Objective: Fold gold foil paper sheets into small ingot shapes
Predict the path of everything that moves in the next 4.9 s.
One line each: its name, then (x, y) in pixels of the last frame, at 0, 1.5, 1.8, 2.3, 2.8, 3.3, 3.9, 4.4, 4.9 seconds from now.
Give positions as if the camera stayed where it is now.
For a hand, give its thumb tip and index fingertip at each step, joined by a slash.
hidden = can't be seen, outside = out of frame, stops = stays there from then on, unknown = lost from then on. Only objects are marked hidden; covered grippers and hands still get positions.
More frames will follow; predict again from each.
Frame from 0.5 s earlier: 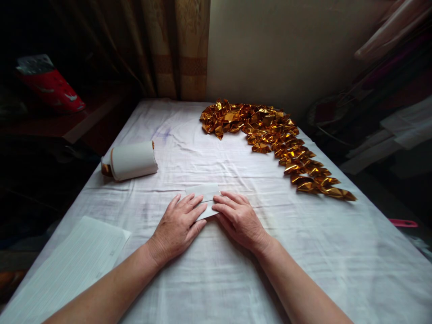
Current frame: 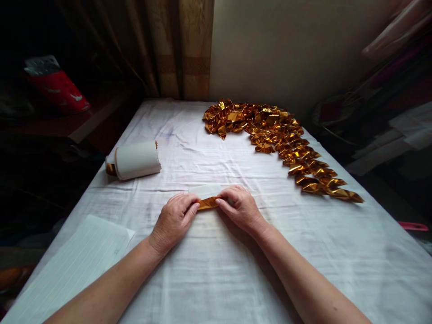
left hand: (198, 205)/(201, 200) (212, 229)/(213, 206) (212, 229)/(213, 206) (211, 229)/(214, 206) (212, 229)/(212, 206) (211, 228)/(212, 205) (212, 229)/(212, 206) (208, 232)/(208, 208) (196, 236)/(197, 214)
right hand: (218, 200)/(218, 202) (219, 197)/(218, 193) (219, 197)/(218, 196) stops

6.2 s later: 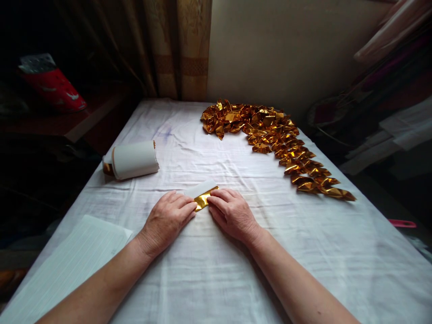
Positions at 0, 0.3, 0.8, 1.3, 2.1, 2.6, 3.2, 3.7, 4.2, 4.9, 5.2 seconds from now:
left hand: (196, 212)/(197, 207) (198, 209)/(197, 206) (196, 207)/(195, 205) (194, 202)/(191, 204) (193, 201)/(189, 203) (192, 200)/(189, 201) (191, 200)/(189, 201) (196, 210)/(200, 204) (194, 213)/(197, 204) (197, 209)/(201, 200) (199, 209)/(205, 202)
right hand: (211, 206)/(206, 202) (208, 207)/(202, 204) (202, 205)/(201, 207) (200, 202)/(202, 206) (202, 201)/(202, 200) (201, 202)/(195, 201) (206, 218)/(200, 206) (208, 217)/(201, 208) (208, 216)/(201, 208) (208, 216)/(201, 206) (217, 207)/(207, 199)

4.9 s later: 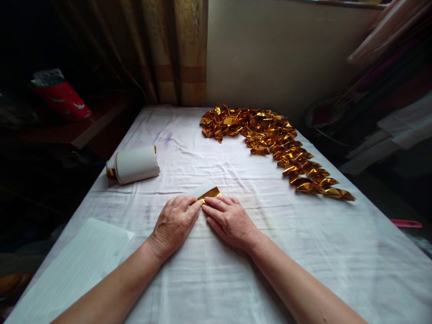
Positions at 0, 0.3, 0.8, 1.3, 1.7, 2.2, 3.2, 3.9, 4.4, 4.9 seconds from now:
left hand: (197, 210)/(201, 202) (199, 211)/(205, 204) (205, 207)/(200, 206) (195, 203)/(197, 204) (199, 215)/(204, 205) (201, 220)/(206, 206) (203, 221)/(208, 206) (204, 226)/(207, 208) (203, 229)/(205, 212) (205, 231)/(205, 211)
right hand: (208, 217)/(201, 208) (216, 208)/(207, 201) (219, 206)/(209, 199) (216, 206)/(209, 200) (214, 208)/(209, 209) (213, 203)/(212, 205) (211, 199)/(213, 202) (210, 199)/(213, 202) (214, 197)/(212, 199) (212, 197)/(211, 199)

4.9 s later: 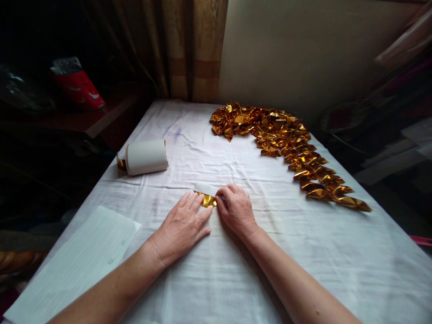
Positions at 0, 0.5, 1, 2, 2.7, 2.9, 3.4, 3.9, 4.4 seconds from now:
gold foil paper sheet: (208, 196) (213, 197) (215, 198) (219, 205) (218, 210) (217, 210) (215, 211) (214, 212) (212, 213)
left hand: (211, 229)/(211, 209) (212, 228)/(208, 213) (211, 215)/(208, 213) (210, 203)/(215, 204) (211, 206)/(214, 207) (210, 210)/(210, 211) (210, 231)/(210, 215) (213, 232)/(205, 219) (207, 225)/(202, 215)
right hand: (219, 196)/(218, 197) (231, 196)/(222, 192) (230, 202)/(226, 195) (239, 200)/(229, 190) (233, 197)/(225, 196) (229, 199)/(224, 196) (230, 204)/(222, 200) (226, 220)/(222, 205) (224, 224)/(219, 213)

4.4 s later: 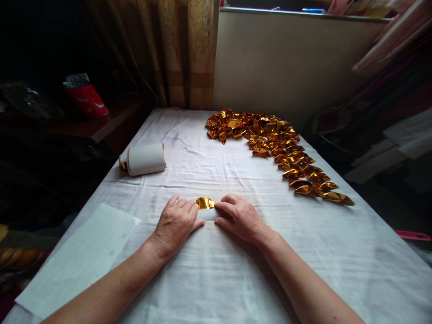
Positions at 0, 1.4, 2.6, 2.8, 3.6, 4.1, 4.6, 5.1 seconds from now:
left hand: (201, 220)/(196, 211) (198, 212)/(196, 212) (193, 211)/(196, 209) (194, 206)/(193, 206) (197, 202)/(190, 208) (195, 201)/(189, 204) (208, 222)/(213, 209) (208, 222)/(212, 209)
right hand: (217, 219)/(213, 209) (223, 210)/(210, 205) (215, 208)/(210, 207) (215, 203)/(212, 206) (214, 200)/(217, 204) (215, 200)/(217, 203) (216, 200)/(216, 195) (214, 202)/(214, 195)

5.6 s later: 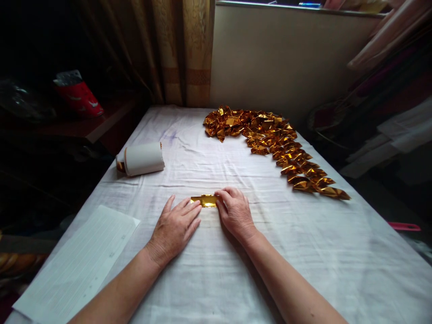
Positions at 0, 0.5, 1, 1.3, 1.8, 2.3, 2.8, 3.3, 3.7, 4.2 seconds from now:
left hand: (198, 219)/(204, 208) (192, 214)/(195, 205) (204, 219)/(206, 205) (202, 219)/(205, 207) (200, 219)/(204, 206) (192, 210)/(195, 202) (197, 218)/(203, 209) (194, 217)/(201, 211) (193, 218)/(202, 207) (193, 221)/(202, 213)
right hand: (219, 200)/(214, 195) (219, 199)/(215, 196) (211, 201)/(213, 195) (219, 202)/(215, 196) (221, 201)/(219, 193) (223, 201)/(217, 188) (209, 210)/(207, 212) (203, 217)/(202, 216) (204, 208)/(204, 211) (204, 207)/(205, 209)

